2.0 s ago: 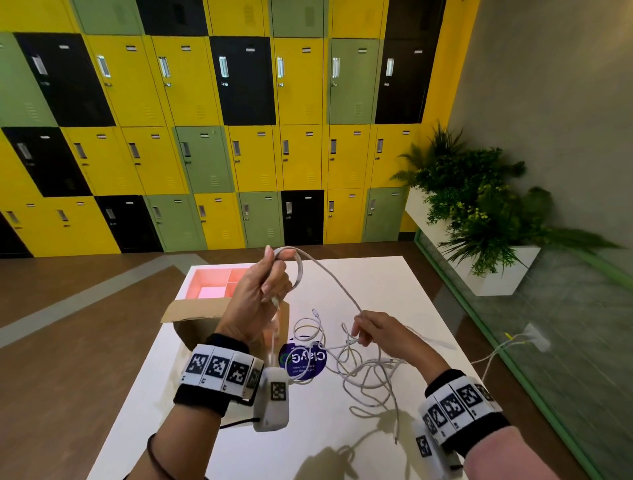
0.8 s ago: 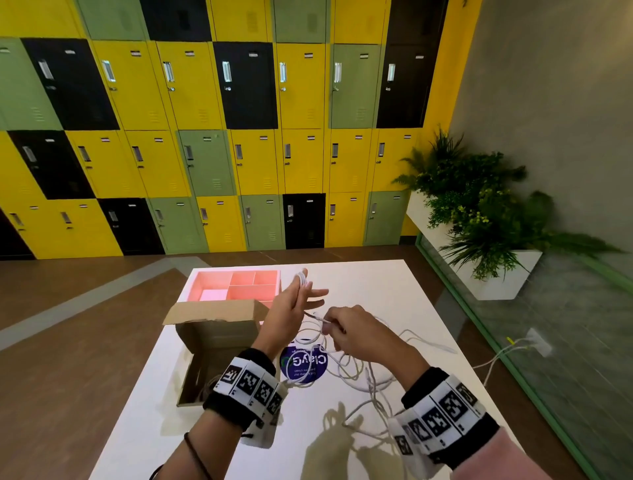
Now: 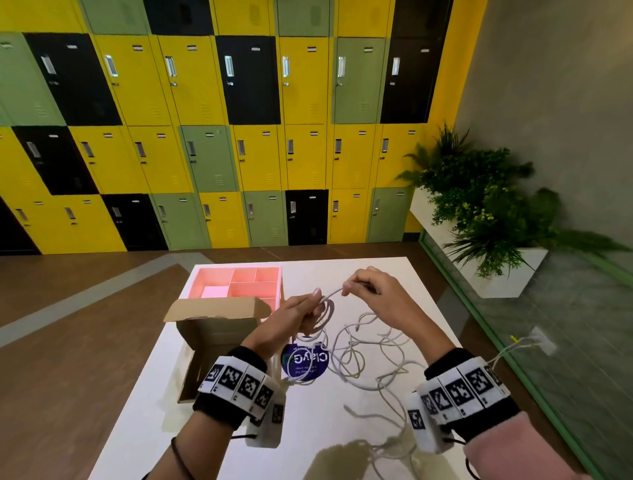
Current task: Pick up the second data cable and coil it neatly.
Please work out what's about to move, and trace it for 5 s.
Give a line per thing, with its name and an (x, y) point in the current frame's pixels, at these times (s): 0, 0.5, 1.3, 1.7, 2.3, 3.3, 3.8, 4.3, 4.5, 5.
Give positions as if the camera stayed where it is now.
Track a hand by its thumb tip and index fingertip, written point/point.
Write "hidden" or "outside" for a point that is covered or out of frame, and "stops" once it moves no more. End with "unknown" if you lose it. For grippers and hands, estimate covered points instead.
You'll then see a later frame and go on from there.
white data cable: (322, 310) (323, 308) (317, 289) (303, 295) (327, 324) (320, 307) (320, 308) (326, 313) (324, 318) (325, 303)
left hand: (321, 290)/(318, 316) (313, 282)/(307, 304) (300, 267)/(307, 286) (300, 271)/(320, 273) (320, 295)/(321, 325) (306, 283)/(307, 303) (303, 278)/(301, 299) (316, 286)/(311, 307) (323, 289)/(317, 312) (313, 287)/(319, 299)
right hand: (344, 282)/(342, 292) (338, 284)/(336, 302) (335, 306)/(327, 319) (314, 330)/(317, 335) (315, 304)/(325, 294) (322, 314)/(323, 321) (321, 320)/(319, 323) (322, 312)/(318, 317) (327, 301)/(327, 316) (332, 292)/(332, 307)

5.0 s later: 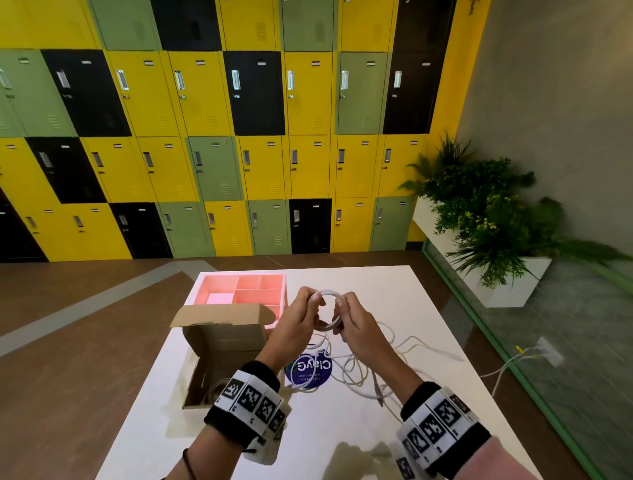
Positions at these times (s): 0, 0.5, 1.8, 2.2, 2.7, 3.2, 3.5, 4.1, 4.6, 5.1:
white data cable: (328, 310) (325, 315) (328, 314) (320, 306) (312, 307) (301, 299) (302, 298) (297, 294) (313, 312) (317, 303)
left hand: (317, 293)/(323, 306) (315, 296)/(314, 313) (318, 293)/(319, 286) (309, 288)/(317, 280) (311, 290)/(311, 288) (287, 282)/(295, 288) (287, 276)/(297, 283) (284, 274)/(293, 280) (304, 292)/(309, 297) (327, 292)/(321, 288)
right hand: (336, 298)/(335, 313) (352, 301)/(350, 311) (336, 291)/(323, 295) (317, 324)/(318, 313) (332, 296)/(333, 287) (334, 304)/(331, 291) (328, 311)/(331, 313) (328, 312)/(316, 329) (353, 280)/(346, 287) (359, 283)/(348, 291)

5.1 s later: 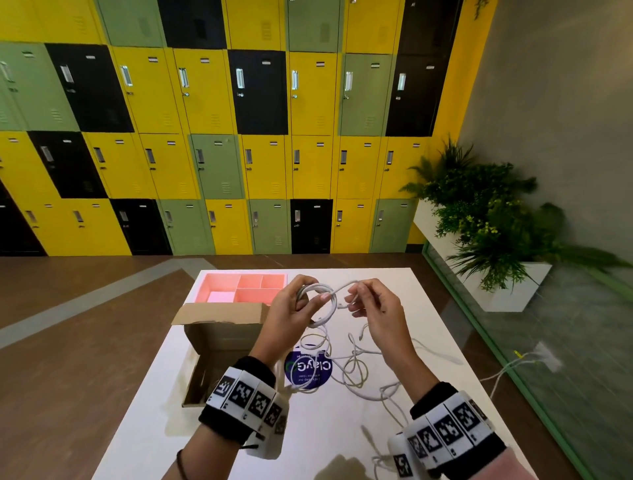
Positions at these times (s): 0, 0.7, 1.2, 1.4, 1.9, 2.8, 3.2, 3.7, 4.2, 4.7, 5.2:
left hand: (331, 292)/(324, 289) (328, 294)/(325, 294) (334, 301)/(335, 299) (325, 295)/(323, 295) (331, 305)/(325, 298) (327, 305)/(321, 302) (324, 296)/(320, 295) (320, 295)/(318, 295) (308, 293)/(325, 299) (301, 293)/(313, 300) (302, 296)/(312, 301)
right hand: (363, 284)/(351, 292) (361, 287)/(351, 284) (342, 297)/(331, 295) (343, 292)/(330, 293) (343, 286)/(324, 308) (339, 297)/(311, 328) (324, 306)/(305, 309) (313, 339)/(312, 319) (318, 326)/(324, 318) (316, 315)/(325, 310) (319, 316)/(325, 312)

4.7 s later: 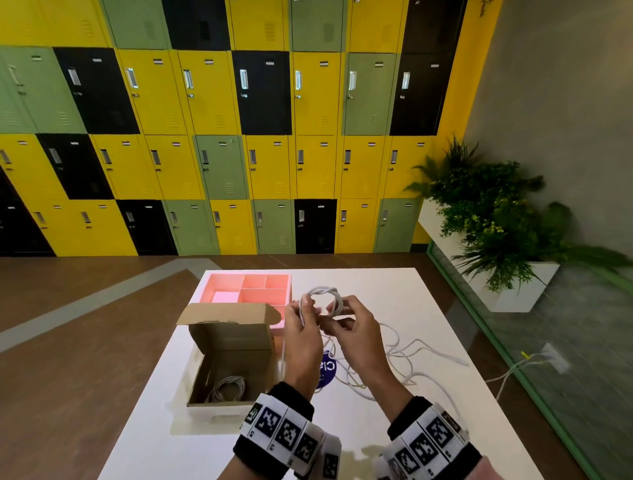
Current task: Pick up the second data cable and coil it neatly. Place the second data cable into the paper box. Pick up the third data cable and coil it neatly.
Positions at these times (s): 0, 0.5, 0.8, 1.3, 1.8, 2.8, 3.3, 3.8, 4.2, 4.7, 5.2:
white data cable: (322, 302) (325, 303) (323, 307) (326, 314) (331, 312) (329, 311) (290, 346) (249, 375) (250, 382) (254, 389) (254, 388)
left hand: (305, 294)/(317, 300) (306, 296)/(316, 301) (305, 299)/(313, 305) (314, 301)/(317, 310) (314, 302)/(326, 313) (321, 313)/(331, 309) (283, 347)/(286, 340) (239, 370)/(241, 369) (235, 379)/(232, 377) (233, 385)/(233, 385) (234, 378)/(235, 385)
right hand: (320, 316)/(329, 310) (323, 317)/(329, 312) (323, 319)/(328, 314) (333, 314)/(328, 308) (332, 310)/(333, 307) (336, 307)/(341, 304) (298, 349)/(302, 345) (260, 367)/(260, 362) (262, 372)/(264, 366) (264, 367)/(264, 369) (270, 378)/(273, 378)

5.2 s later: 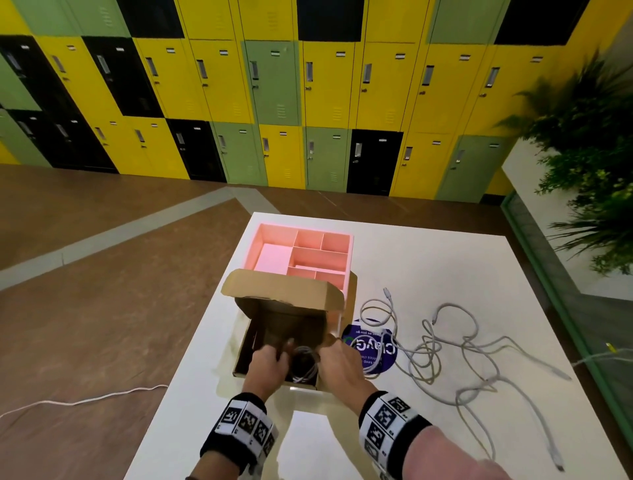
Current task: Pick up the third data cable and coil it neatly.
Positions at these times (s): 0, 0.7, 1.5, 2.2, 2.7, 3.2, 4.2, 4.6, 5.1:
grey data cable: (452, 401) (470, 393) (472, 392) (451, 389) (484, 374) (461, 334) (410, 337) (418, 361) (446, 370)
left hand: (283, 351)/(284, 363) (310, 332)/(310, 350) (378, 373)/(381, 374) (379, 363)/(389, 343) (468, 414)/(496, 386) (442, 351)/(447, 368) (406, 295)/(440, 287) (414, 328)/(432, 329) (434, 334)/(466, 375)
right hand: (322, 357)/(325, 356) (383, 336)/(377, 334) (411, 362)/(389, 343) (439, 345)/(443, 347) (472, 321)/(482, 330) (487, 317)/(501, 335) (427, 382)/(417, 359) (418, 362)/(419, 359) (455, 327)/(464, 336)

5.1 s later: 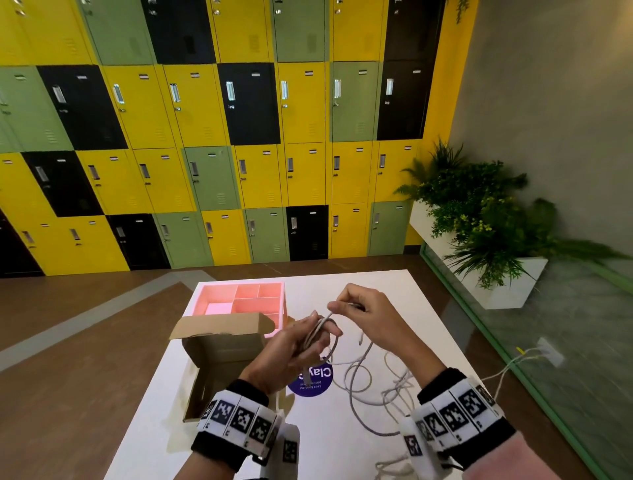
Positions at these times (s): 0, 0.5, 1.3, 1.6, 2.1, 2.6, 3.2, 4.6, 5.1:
grey data cable: (328, 335) (329, 331) (301, 331) (311, 338) (320, 328) (317, 325) (309, 311) (329, 337) (320, 332)
left hand: (318, 312)/(340, 334) (312, 301)/(323, 315) (295, 290)/(308, 279) (305, 309)/(322, 316) (315, 299)/(329, 318) (309, 300)/(309, 317) (294, 290)/(312, 294) (319, 314)/(327, 338) (310, 308)/(311, 326)
right hand: (326, 303)/(337, 311) (328, 298)/(334, 318) (308, 354)/(308, 351) (309, 318)/(314, 323) (325, 297)/(329, 307) (319, 317)/(321, 325) (338, 313)/(330, 323) (321, 305)/(322, 307) (328, 303)/(329, 319)

